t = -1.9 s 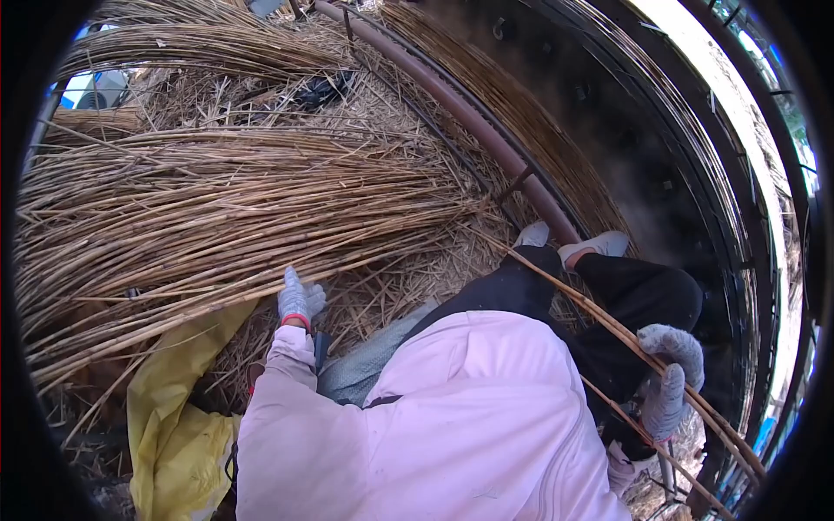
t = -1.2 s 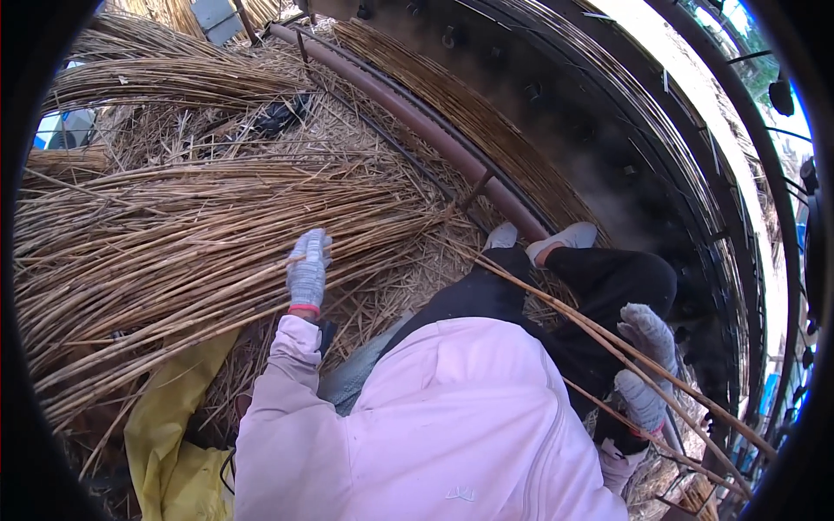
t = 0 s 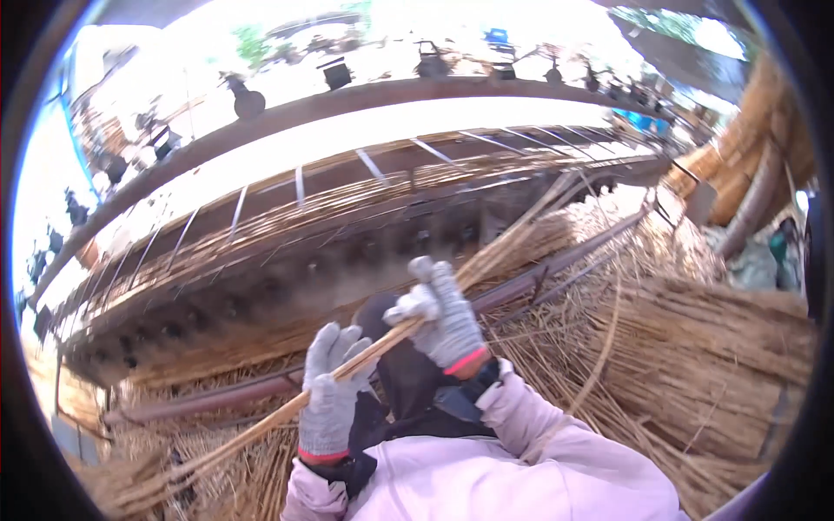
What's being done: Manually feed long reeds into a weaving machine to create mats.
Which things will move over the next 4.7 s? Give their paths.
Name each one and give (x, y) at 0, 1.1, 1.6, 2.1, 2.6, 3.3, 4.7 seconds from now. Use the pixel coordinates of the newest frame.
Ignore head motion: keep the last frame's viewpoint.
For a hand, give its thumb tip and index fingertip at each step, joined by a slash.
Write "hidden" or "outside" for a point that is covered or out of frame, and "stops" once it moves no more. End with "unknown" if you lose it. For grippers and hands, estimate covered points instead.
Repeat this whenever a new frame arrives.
small bunch of long reeds: (388, 340) (372, 312) (371, 339) (347, 356) (295, 430) (165, 305) (164, 296)
left hand: (317, 374)/(333, 330) (211, 355)/(239, 378) (173, 425)/(197, 448) (150, 480)/(171, 499) (181, 497)/(190, 494) (70, 331)/(79, 330) (118, 295)/(126, 294)
right hand: (447, 267)/(415, 267) (604, 306)/(569, 304) (515, 245)/(491, 257) (473, 220)/(456, 224) (422, 266)/(417, 296) (386, 196)/(373, 206) (180, 290)/(173, 288)

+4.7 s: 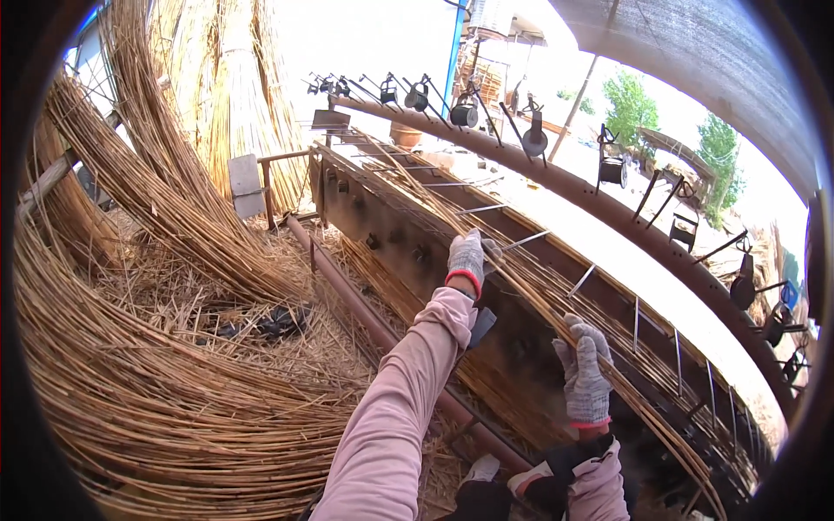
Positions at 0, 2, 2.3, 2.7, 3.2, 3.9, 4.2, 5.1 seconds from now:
small bunch of long reeds: (534, 301) (674, 435) (674, 379) hidden hidden hidden hidden hidden
left hand: (472, 227)/(479, 236) (475, 216)/(482, 223) (521, 226)/(516, 233) (523, 305)/(522, 301) (510, 516)/(513, 509) (518, 516)/(521, 512) (531, 507)/(532, 507) (377, 469)/(374, 461)

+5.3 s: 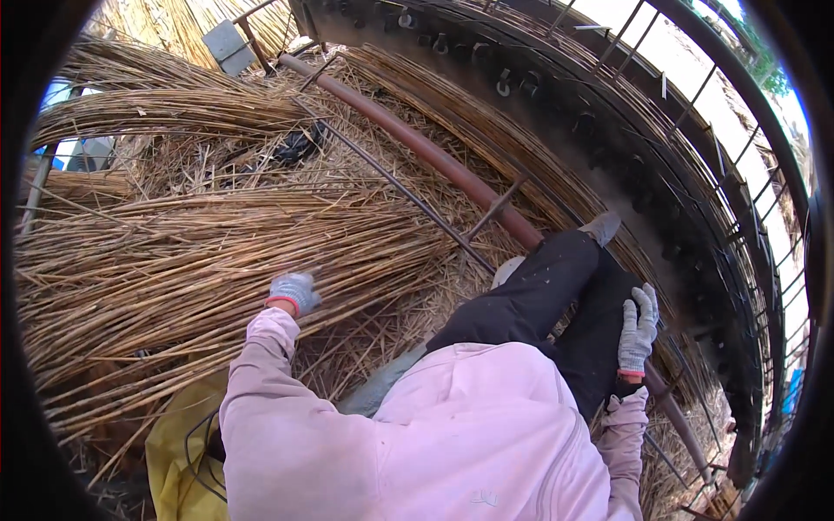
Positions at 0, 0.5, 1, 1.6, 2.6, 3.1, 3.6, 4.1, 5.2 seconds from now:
left hand: (323, 297)/(309, 285) (301, 318)/(300, 316) (306, 317)/(306, 312) (351, 271)/(337, 260) (401, 208)/(400, 204) (283, 326)/(279, 304) (308, 273)/(296, 246) (255, 279)/(245, 258) (318, 203)/(316, 199)
right hand: (630, 305)/(636, 293) (640, 308)/(649, 294) (648, 321)/(660, 303) (641, 317)/(658, 291) (643, 315)/(661, 290) (647, 316)/(665, 292) stops

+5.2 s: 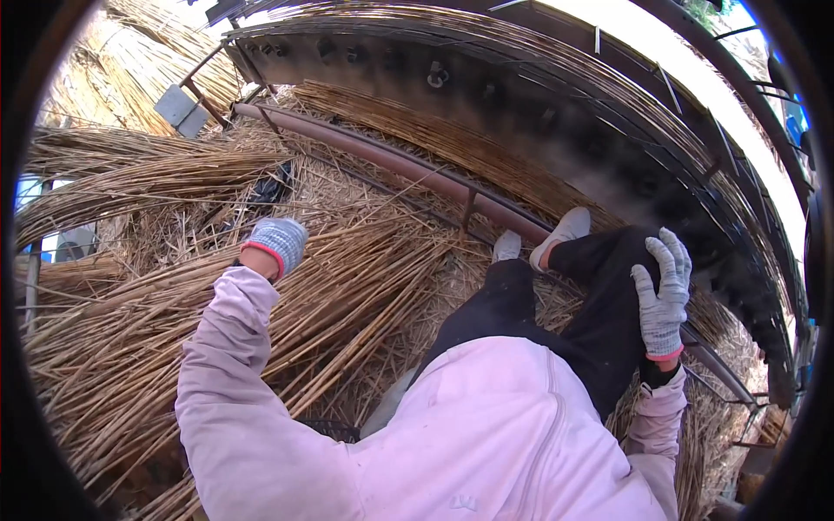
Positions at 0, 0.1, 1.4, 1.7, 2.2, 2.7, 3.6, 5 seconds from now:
small bunch of long reeds: hidden hidden (637, 189) (609, 202) (635, 96) (538, 127) (676, 56) (657, 393)
left hand: (293, 247)/(291, 243) (298, 247)/(295, 244) (354, 309)/(346, 293) (245, 283)/(247, 276) (557, 112)/(559, 70) unknown
right hand: (642, 270)/(654, 243) (641, 272)/(654, 244) (643, 149)/(617, 151) (610, 165)/(583, 163) (495, 174)/(483, 141) (443, 180)/(443, 180) (572, 115)/(556, 122) (634, 379)/(644, 366)

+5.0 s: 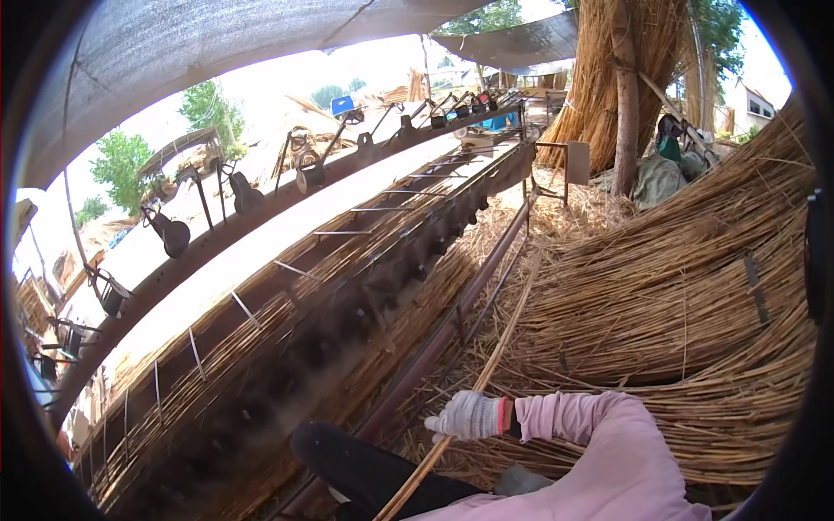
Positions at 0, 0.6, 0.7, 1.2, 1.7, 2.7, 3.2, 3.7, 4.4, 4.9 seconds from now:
small bunch of long reeds: (463, 410) (468, 416) (468, 413) (464, 416) (453, 408) (343, 298) (331, 305) (286, 359) hidden hidden
left hand: outside outside outside outside outside (323, 308)/(325, 297) (146, 506)/(149, 488) unknown
right hand: (446, 436)/(435, 424) (443, 444)/(462, 430) (444, 437)/(463, 422) (448, 431)/(446, 427) (434, 417)/(440, 412) (361, 286)/(355, 273) (375, 266)/(371, 257) (372, 254)/(368, 244) (329, 455)/(301, 439) (257, 410)/(242, 395)

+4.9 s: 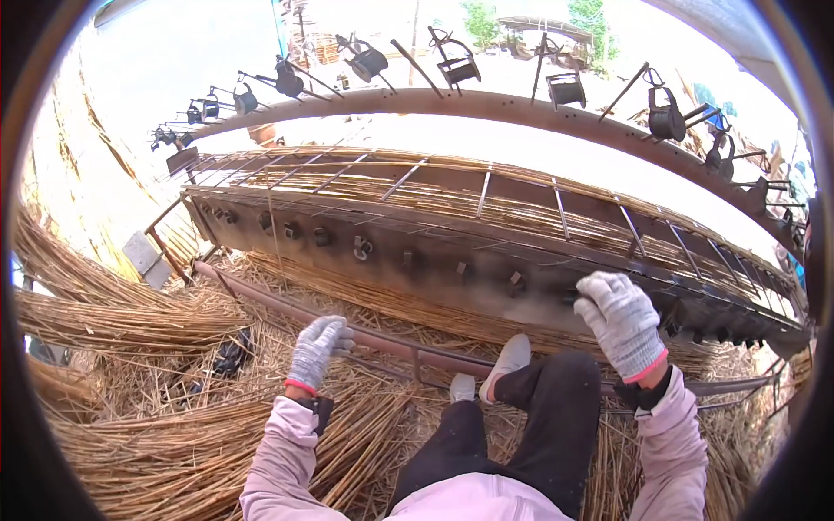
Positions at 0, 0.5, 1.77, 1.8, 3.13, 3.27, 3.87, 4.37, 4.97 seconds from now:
single long reed: hidden (439, 169) (349, 231) (346, 228) hidden hidden hidden hidden hidden
left hand: (335, 324)/(342, 322) (281, 256)/(273, 251) (214, 254)/(218, 248) (220, 247)/(225, 242) (478, 453)/(482, 435) (477, 452)/(481, 431) (489, 439)/(488, 424) (487, 434)/(489, 423) (481, 429)/(479, 417)
right hand: (582, 310)/(588, 287) (532, 194)/(532, 175) (603, 237)/(600, 230) (601, 229)/(599, 222) (538, 419)/(547, 378) (532, 420)/(542, 378) (523, 421)/(532, 389) (518, 423)/(527, 392) (524, 414)/(533, 381)

